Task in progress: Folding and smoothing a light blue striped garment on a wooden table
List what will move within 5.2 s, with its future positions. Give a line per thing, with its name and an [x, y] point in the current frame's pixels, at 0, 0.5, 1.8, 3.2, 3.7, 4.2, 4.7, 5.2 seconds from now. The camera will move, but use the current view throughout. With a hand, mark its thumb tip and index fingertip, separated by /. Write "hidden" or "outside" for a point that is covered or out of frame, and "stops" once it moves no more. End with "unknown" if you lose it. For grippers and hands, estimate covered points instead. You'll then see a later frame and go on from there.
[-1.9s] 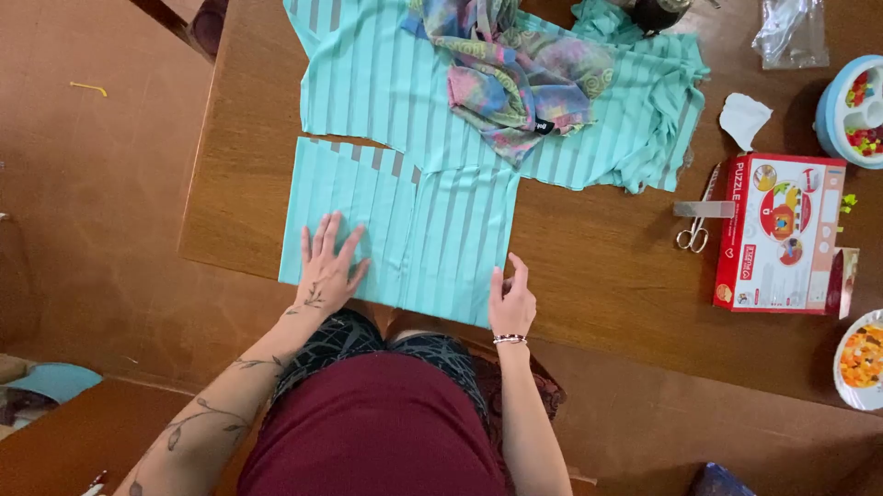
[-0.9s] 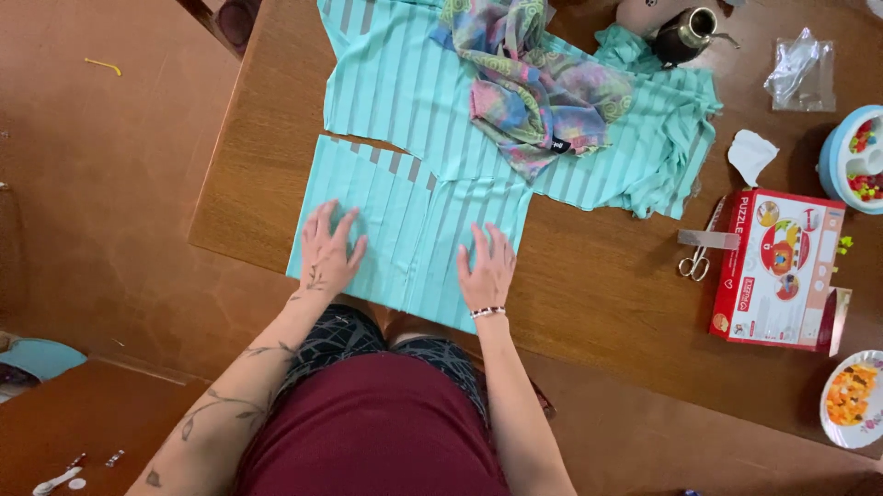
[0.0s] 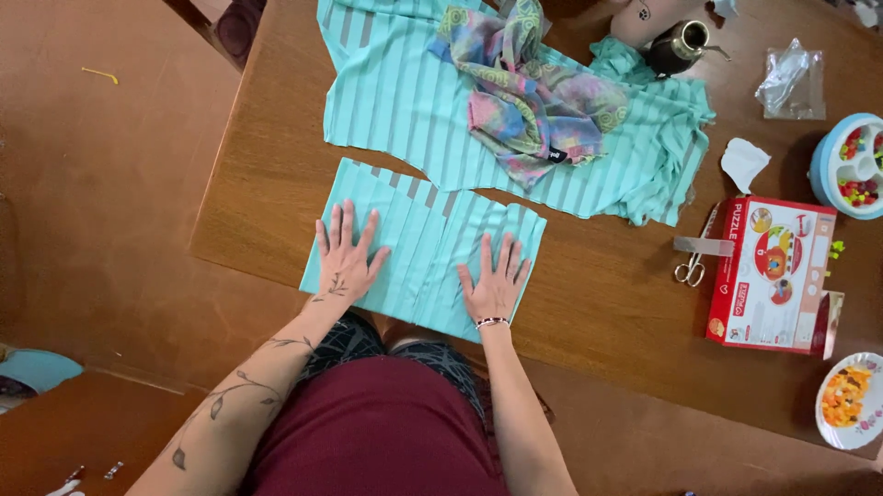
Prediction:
light blue striped garment: [421, 251] [426, 247] [446, 257] [444, 251] [427, 246] stops
left hand: [389, 248]/[376, 212] [405, 197]/[388, 162] [411, 316]/[409, 278] [397, 225]/[394, 187] [339, 223]/[321, 195] [321, 240]/[319, 240] [327, 241]/[323, 240] [312, 205]/[314, 204]
right hand: [457, 264]/[485, 234] [495, 219]/[513, 198] [524, 300]/[531, 293] [473, 248]/[481, 209] [534, 247]/[556, 242] [529, 273]/[539, 277] [545, 256]/[558, 255] [566, 254]/[569, 251]

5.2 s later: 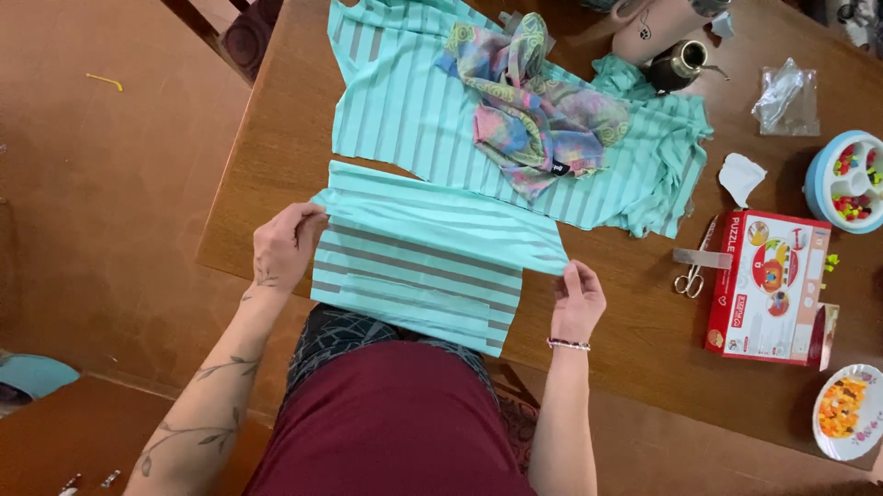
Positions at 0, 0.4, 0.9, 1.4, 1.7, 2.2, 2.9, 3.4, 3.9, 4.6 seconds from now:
left hand: [324, 216]/[326, 215] [320, 220]/[325, 216] [320, 240]/[318, 240] [322, 259]/[321, 252] [321, 269]/[320, 259] [317, 270]/[314, 259] [348, 285]/[342, 266] [324, 265]/[321, 266] [332, 268]/[310, 271] [340, 212]/[322, 204]
right hand: [571, 266]/[574, 263] [560, 292]/[564, 289] [539, 307]/[546, 305] [528, 312]/[535, 308] [519, 318]/[525, 315] [515, 324]/[520, 326] [510, 304]/[521, 301] [526, 305]/[528, 308] [511, 307]/[526, 310] [560, 274]/[573, 270]

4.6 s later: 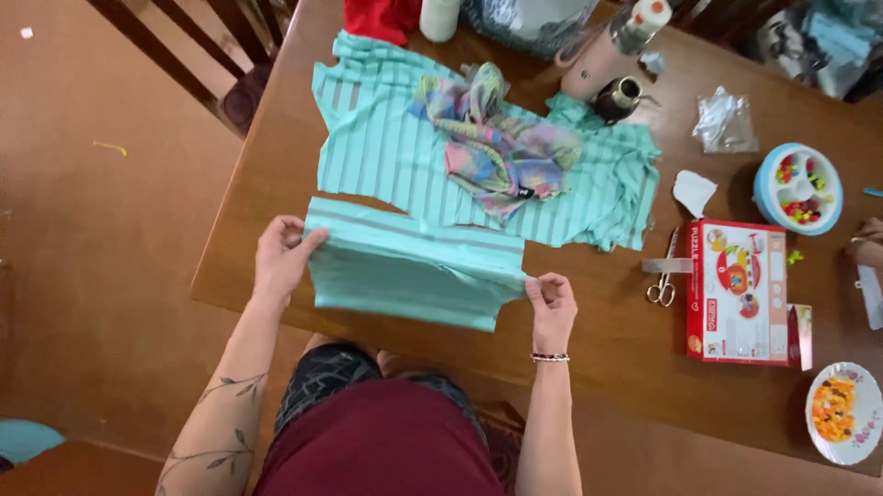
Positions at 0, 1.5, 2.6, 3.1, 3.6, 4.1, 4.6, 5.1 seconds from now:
light blue striped garment: [414, 265] [461, 254] [425, 235] [428, 243] stops
left hand: [321, 234]/[305, 228] [255, 198]/[239, 182] [348, 188]/[330, 172] [328, 271]/[321, 269] [320, 255]/[311, 257] [317, 279]/[305, 298] [307, 303]/[303, 298] [363, 329]/[358, 326]
right hand: [529, 283]/[541, 278] [671, 298]/[689, 292] [531, 222]/[547, 204] [493, 332]/[507, 338] [510, 329]/[517, 329] [507, 337]/[512, 336] [498, 351]/[513, 342] [472, 344]/[482, 339]

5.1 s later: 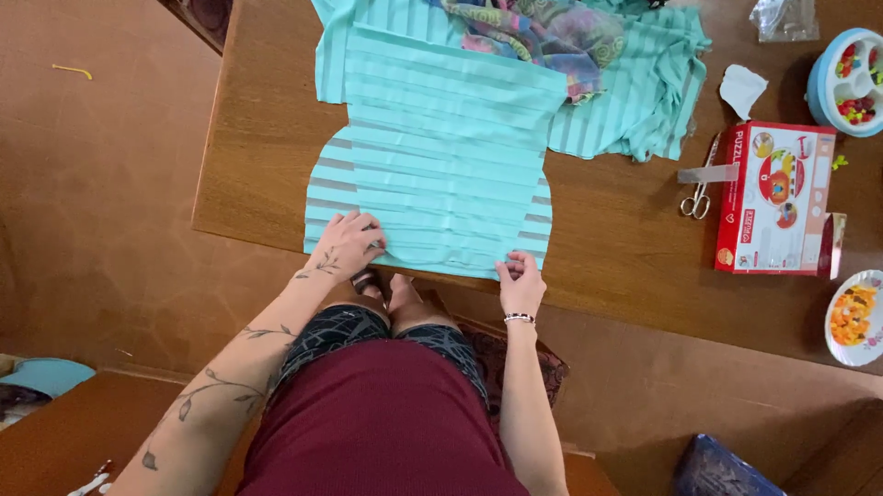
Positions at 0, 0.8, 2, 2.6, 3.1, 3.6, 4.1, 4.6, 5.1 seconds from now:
light blue striped garment: [441, 154] [438, 154] [439, 157] [440, 158] [445, 163] [444, 158] [443, 152] [448, 147] [436, 200]
left hand: [383, 252]/[378, 249] [357, 258]/[364, 253] [360, 209]/[350, 200] [360, 86]/[364, 82] [391, 42]/[391, 23] [392, 10]/[389, 15] [399, 30]/[393, 17] [367, 43]/[363, 60] [302, 112]/[310, 126]
right hand: [497, 263]/[508, 258] [495, 274]/[507, 273] [507, 251]/[522, 250] [543, 138]/[547, 140] [540, 71]/[551, 47] [546, 62]/[549, 63] [548, 55]/[548, 58] [568, 94]/[564, 99] [628, 220]/[622, 226]

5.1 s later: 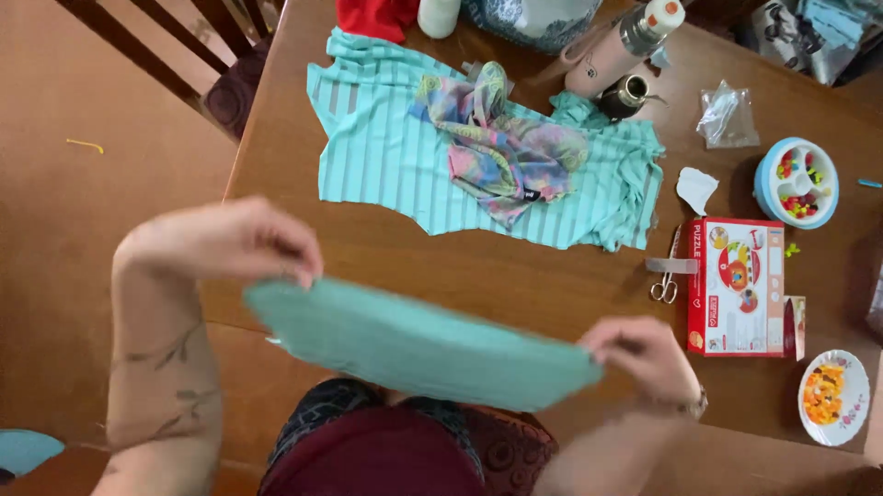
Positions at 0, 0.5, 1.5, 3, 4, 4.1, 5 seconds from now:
light blue striped garment: [421, 344] [424, 270] [427, 252] [419, 268] [422, 269] [422, 272] [415, 288]
left hand: [307, 280]/[313, 290] [380, 158]/[380, 166] [389, 147]/[388, 132] [413, 344]/[408, 340] [350, 332]/[360, 321] [346, 329]/[357, 322] [327, 356]/[336, 356]
right hand: [591, 354]/[587, 357] [532, 211]/[529, 213] [537, 192]/[543, 180] [418, 357]/[423, 348] [468, 363]/[462, 357] [473, 363]/[466, 358] [473, 392]/[463, 393]

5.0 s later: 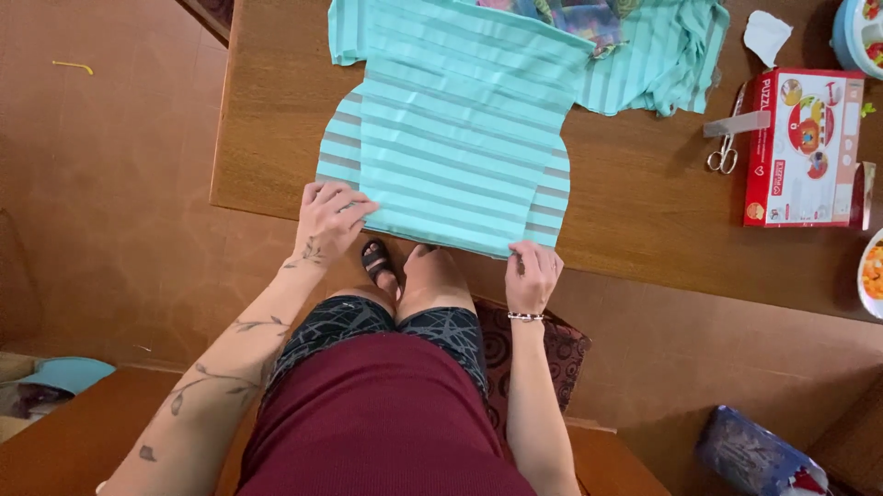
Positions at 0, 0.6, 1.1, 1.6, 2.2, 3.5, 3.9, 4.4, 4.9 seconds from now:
light blue striped garment: [453, 131] [453, 134] [452, 133] [453, 132] [455, 129] [451, 130] [451, 133] [453, 127] [466, 187]
left hand: [362, 211]/[371, 209] [361, 219]/[368, 218] [351, 216]/[360, 214] [370, 175]/[358, 164] [368, 158]/[368, 157] [382, 244]/[384, 225] [373, 228]/[369, 237] [373, 204]/[377, 205] [355, 187]/[363, 192]
right hand: [518, 250]/[509, 249] [507, 256]/[499, 254] [505, 267]/[496, 259] [486, 255]/[477, 253] [488, 259]/[480, 259] [467, 258]/[477, 245] [493, 254]/[484, 254] [531, 237]/[519, 228] [654, 253]/[629, 238]

